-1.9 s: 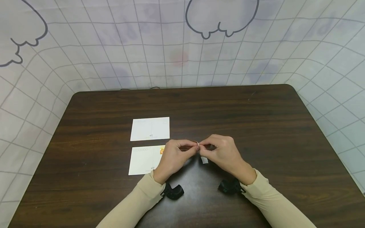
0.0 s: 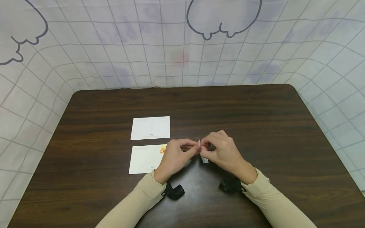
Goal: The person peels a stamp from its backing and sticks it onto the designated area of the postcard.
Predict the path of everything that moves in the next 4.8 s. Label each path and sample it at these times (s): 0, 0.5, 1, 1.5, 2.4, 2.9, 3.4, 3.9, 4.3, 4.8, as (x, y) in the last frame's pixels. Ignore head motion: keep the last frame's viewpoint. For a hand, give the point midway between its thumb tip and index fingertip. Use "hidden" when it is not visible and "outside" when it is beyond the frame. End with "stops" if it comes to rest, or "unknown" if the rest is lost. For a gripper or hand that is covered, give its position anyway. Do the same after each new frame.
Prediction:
small white backing paper: hidden hidden hidden (200, 145) (199, 144) (198, 143) (198, 143) (198, 144) (199, 142) (202, 136)
left hand: (199, 146) (199, 147) (199, 146) (197, 146) (202, 144) (198, 143) (198, 142) (198, 141) (195, 140) (192, 137)
right hand: (202, 145) (203, 146) (203, 147) (206, 145) (203, 147) (200, 147) (200, 145) (201, 144) (203, 142) (205, 136)

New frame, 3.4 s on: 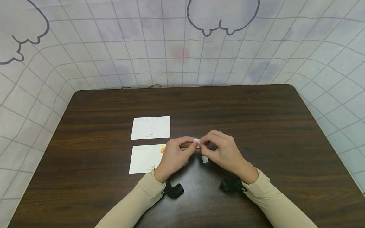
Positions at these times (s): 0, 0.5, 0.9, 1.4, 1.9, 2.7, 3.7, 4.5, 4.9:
yellow-orange postage stamp: (197, 142) (196, 143) (196, 142) (194, 139) (192, 137) stops
small white backing paper: (198, 142) (198, 143) (199, 141) (203, 136) (205, 140) (204, 143) stops
left hand: (198, 141) (198, 141) (195, 140) (192, 136) (190, 134) stops
right hand: (200, 144) (201, 144) (204, 141) (205, 135) (206, 138) (205, 142) (208, 140) (200, 137) (196, 137)

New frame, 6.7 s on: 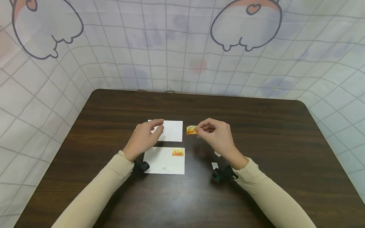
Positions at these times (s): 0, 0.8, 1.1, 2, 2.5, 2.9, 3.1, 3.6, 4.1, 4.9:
yellow-orange postage stamp: (192, 130) (182, 122) (178, 122) stops
left hand: (164, 123) (154, 131) (152, 133) unknown
right hand: (196, 128) (185, 121) (181, 120) (180, 122) (179, 123) (179, 123) (180, 123) stops

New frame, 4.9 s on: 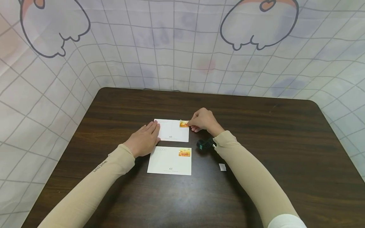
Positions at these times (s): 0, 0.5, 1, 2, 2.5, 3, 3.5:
right hand: (189, 125) (188, 120) (182, 129) (178, 136) (182, 135) (186, 135) unknown

